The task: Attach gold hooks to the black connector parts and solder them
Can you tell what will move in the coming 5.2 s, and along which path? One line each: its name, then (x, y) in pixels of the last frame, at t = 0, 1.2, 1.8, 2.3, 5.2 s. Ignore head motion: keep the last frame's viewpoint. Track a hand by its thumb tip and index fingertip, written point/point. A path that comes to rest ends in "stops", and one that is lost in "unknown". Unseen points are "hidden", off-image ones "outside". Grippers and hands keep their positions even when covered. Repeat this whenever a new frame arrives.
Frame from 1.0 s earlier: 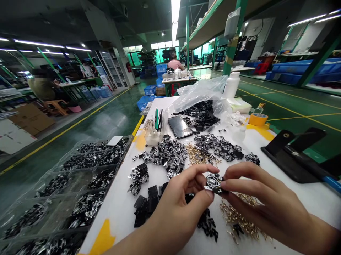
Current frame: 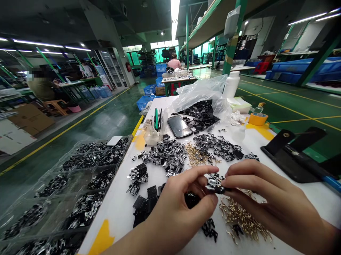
black and silver connector part: (215, 184) (214, 193) (214, 192) (216, 203) (203, 185)
left hand: (213, 197)/(220, 174) (209, 202)/(207, 219) (207, 199)/(208, 223) (210, 214)/(206, 235) (202, 192)/(192, 188)
right hand: (232, 189)/(222, 189) (227, 200)/(220, 205) (230, 200)/(216, 205) (236, 207)/(240, 208) unknown

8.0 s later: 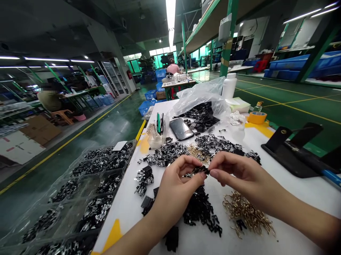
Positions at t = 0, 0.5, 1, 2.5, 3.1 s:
black and silver connector part: (198, 171) (199, 173) (202, 173) (203, 172) (207, 179)
left hand: (207, 173)/(203, 168) (208, 175)/(201, 171) (212, 178)/(203, 171) (208, 175)/(209, 167) (205, 180)/(211, 176)
right hand: (210, 171)/(211, 176) (211, 173)/(214, 180) (212, 171)/(214, 175) (211, 173)/(212, 176) (215, 182)/(221, 183)

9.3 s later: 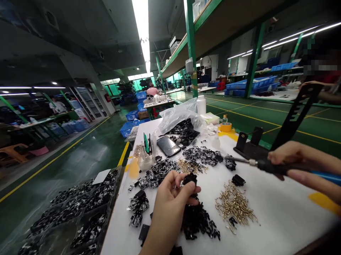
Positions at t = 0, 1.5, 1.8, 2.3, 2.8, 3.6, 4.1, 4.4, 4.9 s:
left hand: (195, 181)/(181, 190) (193, 182)/(187, 176) (196, 186)/(191, 180) (157, 180)/(160, 178) (160, 187)/(162, 190) (196, 177)/(196, 172) (193, 176)/(193, 169) (196, 178)/(198, 172) (189, 179)/(193, 173)

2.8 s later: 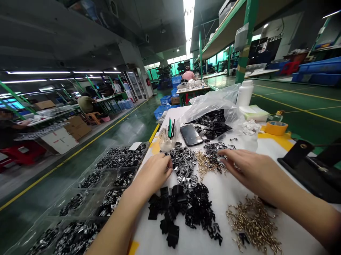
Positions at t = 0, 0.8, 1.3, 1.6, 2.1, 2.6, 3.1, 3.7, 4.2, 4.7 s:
black and silver connector part: hidden hidden (201, 170) (203, 172) (195, 170) (190, 172) (188, 178) (192, 173) (201, 170) (203, 169)
small gold hook: hidden hidden hidden hidden (211, 166) (211, 174) (207, 177) (209, 173) (206, 166) (207, 169)
left hand: (171, 169)/(173, 172) (208, 174)/(210, 168) (204, 171)/(207, 164) (208, 175)/(211, 169) (200, 172)/(205, 168) (206, 174)/(205, 170) (204, 178)/(202, 174) (202, 177)/(204, 172) (207, 175)/(206, 166) (206, 174)/(205, 165)
right hand: (225, 160)/(222, 156) (238, 159)/(237, 159) (228, 166)/(225, 171) (230, 168)/(226, 174) (216, 165)/(211, 166) (211, 173)/(208, 176) (209, 175)/(207, 177) (211, 172)/(208, 175) (211, 170)/(209, 171) (215, 175)/(214, 180)

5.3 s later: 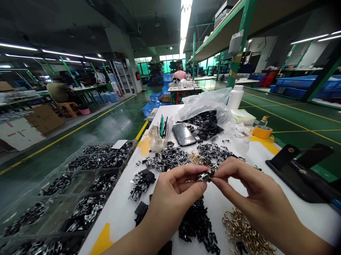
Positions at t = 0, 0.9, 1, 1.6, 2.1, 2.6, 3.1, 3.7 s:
black and silver connector part: (206, 176) (208, 184) (208, 184) (204, 174) (214, 178) (212, 181) (212, 184) (205, 181)
left hand: (209, 183)/(209, 170) (208, 178)/(213, 176) (208, 178)/(212, 176) (206, 179)/(200, 164) (203, 186)/(209, 176) (199, 191)/(208, 189) (200, 193)/(210, 194) (197, 187)/(210, 180)
right hand: (216, 181)/(217, 185) (215, 181)/(216, 184) (215, 181)/(216, 183) (215, 193)/(207, 176) (218, 185)/(211, 179) (221, 186)/(218, 190) (224, 189)/(218, 192) (220, 188)/(216, 178)

